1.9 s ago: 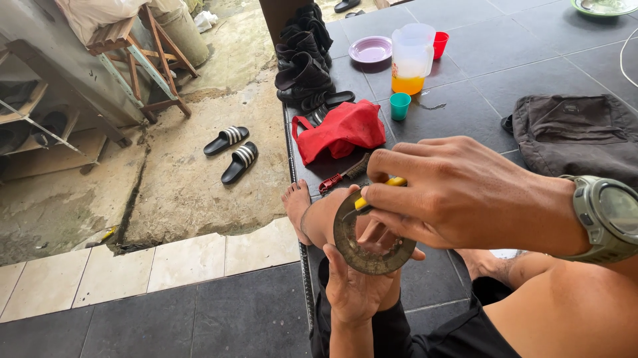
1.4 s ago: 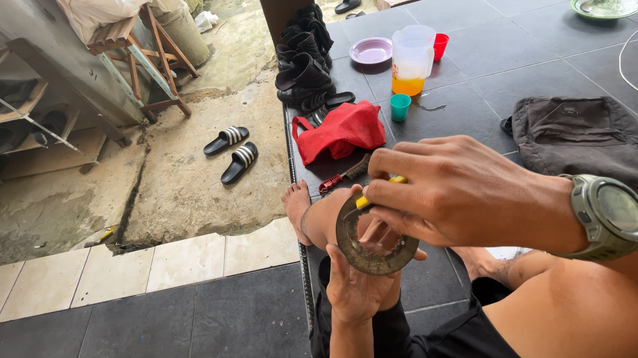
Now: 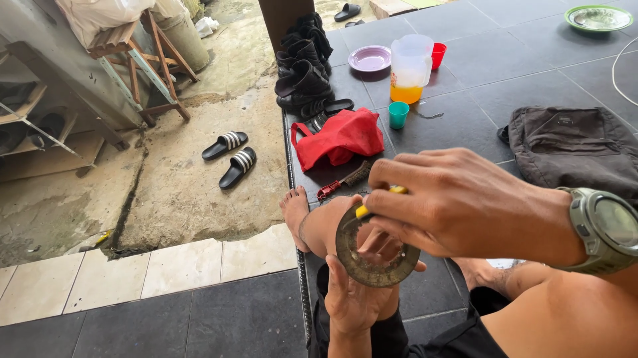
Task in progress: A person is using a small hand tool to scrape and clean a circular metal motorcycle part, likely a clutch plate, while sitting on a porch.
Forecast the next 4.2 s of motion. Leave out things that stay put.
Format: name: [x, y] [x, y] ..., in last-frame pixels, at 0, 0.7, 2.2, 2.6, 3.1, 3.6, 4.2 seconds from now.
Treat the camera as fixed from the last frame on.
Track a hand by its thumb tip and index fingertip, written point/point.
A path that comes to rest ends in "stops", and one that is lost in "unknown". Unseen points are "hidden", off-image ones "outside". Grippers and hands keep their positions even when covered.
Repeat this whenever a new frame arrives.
left hand: [328, 256]/[355, 202] [329, 255]/[355, 197] [332, 255]/[372, 205] [335, 251]/[384, 211] [333, 247]/[404, 215] [327, 249]/[392, 255] [325, 246]/[390, 214]
right hand: [376, 223]/[378, 208] [375, 224]/[383, 211] [376, 224]/[380, 206] [377, 222]/[379, 203] [376, 218]/[378, 200] stops

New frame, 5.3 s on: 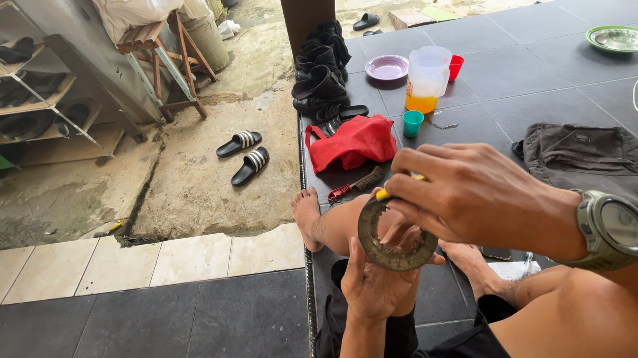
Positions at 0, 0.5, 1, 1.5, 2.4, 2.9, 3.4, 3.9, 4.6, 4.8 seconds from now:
left hand: [354, 238]/[412, 214] [358, 239]/[409, 212] [354, 237]/[392, 195] [352, 236]/[412, 211] [360, 239]/[403, 204] [353, 234]/[401, 202] [358, 240]/[394, 202] [358, 236]/[407, 209] [356, 241]/[394, 208] [358, 242]/[396, 209]
right hand: [393, 208]/[394, 193] [392, 202]/[396, 188] [394, 211]/[395, 201] [394, 198]/[399, 187] [395, 199]/[399, 186] [393, 207]/[396, 190] [395, 196]/[400, 183] [396, 207]/[395, 196] stops

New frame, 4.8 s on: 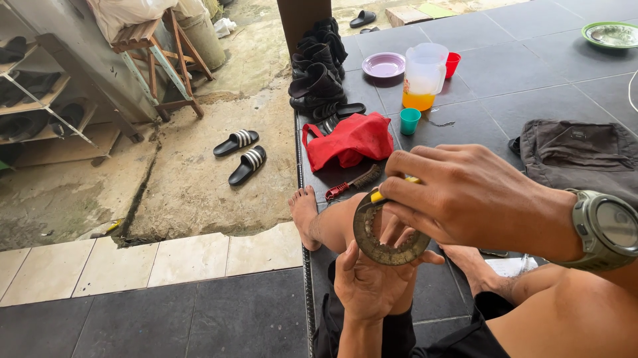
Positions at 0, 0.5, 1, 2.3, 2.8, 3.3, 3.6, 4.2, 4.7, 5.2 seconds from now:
yellow-handled scraping tool: [388, 192] [392, 179] [388, 191] [386, 185] [390, 177] [388, 186] [388, 185] [389, 182] [391, 173] [411, 160]
left hand: [354, 242]/[392, 209] [355, 240]/[399, 203] [350, 239]/[405, 206] [350, 237]/[411, 212] [354, 233]/[390, 208] [356, 237]/[388, 207] [358, 238]/[393, 206] [355, 238]/[397, 209] [347, 242]/[381, 214] [359, 238]/[401, 209]
right hand: [389, 208]/[392, 194] [391, 195]/[395, 180] [390, 206]/[396, 193] [384, 202]/[395, 191] [390, 193]/[394, 179] [387, 202]/[400, 194] [385, 201]/[398, 190] [387, 198]/[400, 188] [393, 180]/[399, 177] [400, 171]/[407, 172]

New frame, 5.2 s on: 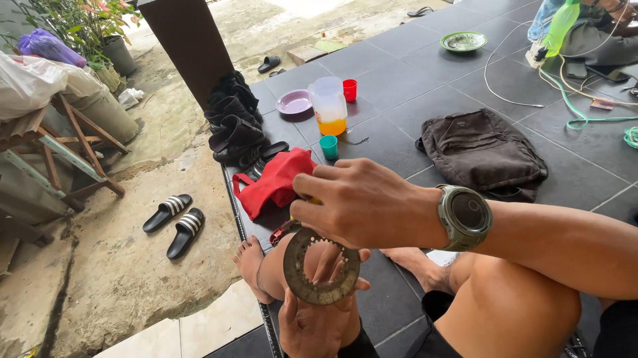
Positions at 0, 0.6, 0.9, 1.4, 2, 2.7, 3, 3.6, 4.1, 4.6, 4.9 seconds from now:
yellow-handled scraping tool: [308, 204] [301, 227] [302, 222] [304, 227] [304, 229] [304, 220] [304, 219] [304, 220] [301, 229] [301, 224] [302, 220]
left hand: [287, 289]/[318, 248] [288, 292]/[317, 250] [286, 291]/[316, 256] [292, 290]/[323, 253] [288, 292]/[332, 249] [290, 293]/[327, 253] [290, 295]/[327, 249] [292, 292]/[337, 247] [290, 296]/[316, 264] [291, 299]/[313, 261] [296, 298]/[321, 261]
right hand: [301, 216]/[308, 215] [303, 237]/[314, 230] [308, 236]/[309, 224] [307, 240]/[317, 230] [308, 246]/[313, 231] [306, 237]/[306, 222] [307, 237]/[308, 224] [305, 235]/[306, 220] [305, 244]/[316, 234] [304, 238]/[311, 227] [303, 232]/[308, 220]

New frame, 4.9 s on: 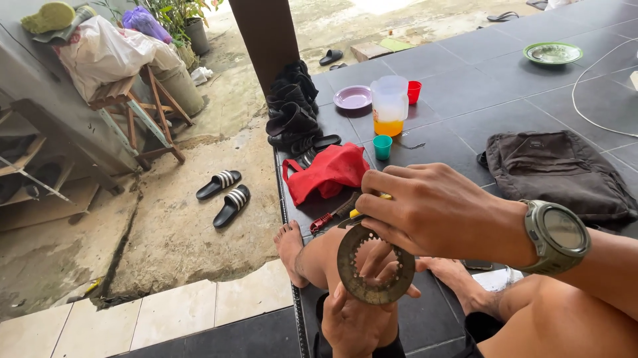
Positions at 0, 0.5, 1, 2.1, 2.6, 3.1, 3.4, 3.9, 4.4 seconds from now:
yellow-handled scraping tool: [364, 209] [362, 218] [365, 222] [366, 217] [365, 211] [362, 219] [362, 220] [366, 214] [364, 212]
left hand: [341, 284]/[372, 254] [340, 282]/[375, 250] [340, 281]/[372, 252] [335, 277]/[385, 246] [333, 273]/[393, 239] [330, 275]/[364, 245] [330, 276]/[371, 243] [331, 277]/[377, 242] [331, 275]/[380, 243]
right hand: [364, 221]/[370, 210] [363, 231]/[375, 222] [370, 237]/[370, 225] [367, 234]/[374, 222] [369, 221]/[374, 214] [366, 232]/[374, 225] [365, 232]/[375, 228] [368, 227]/[375, 219] [366, 231]/[368, 217]

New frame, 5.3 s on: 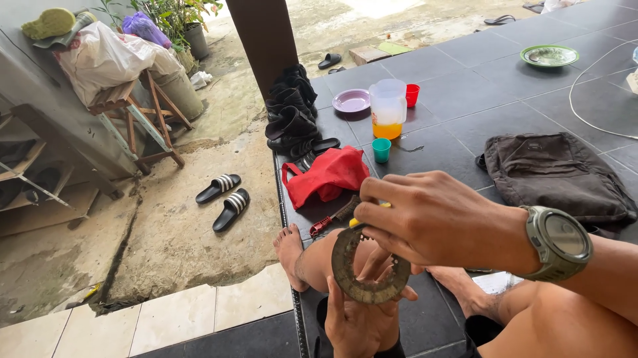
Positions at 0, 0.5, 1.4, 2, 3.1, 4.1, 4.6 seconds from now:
left hand: [328, 278]/[387, 247] [329, 278]/[357, 248] [330, 281]/[358, 260] [330, 281]/[354, 253] [331, 282]/[359, 247] [335, 288]/[365, 251] [333, 285]/[375, 246]
right hand: [369, 229]/[375, 223] [368, 234]/[375, 228] [369, 232]/[376, 226] [366, 231]/[373, 222] [366, 225]/[367, 212] [365, 237]/[368, 223] [366, 230]/[366, 216]

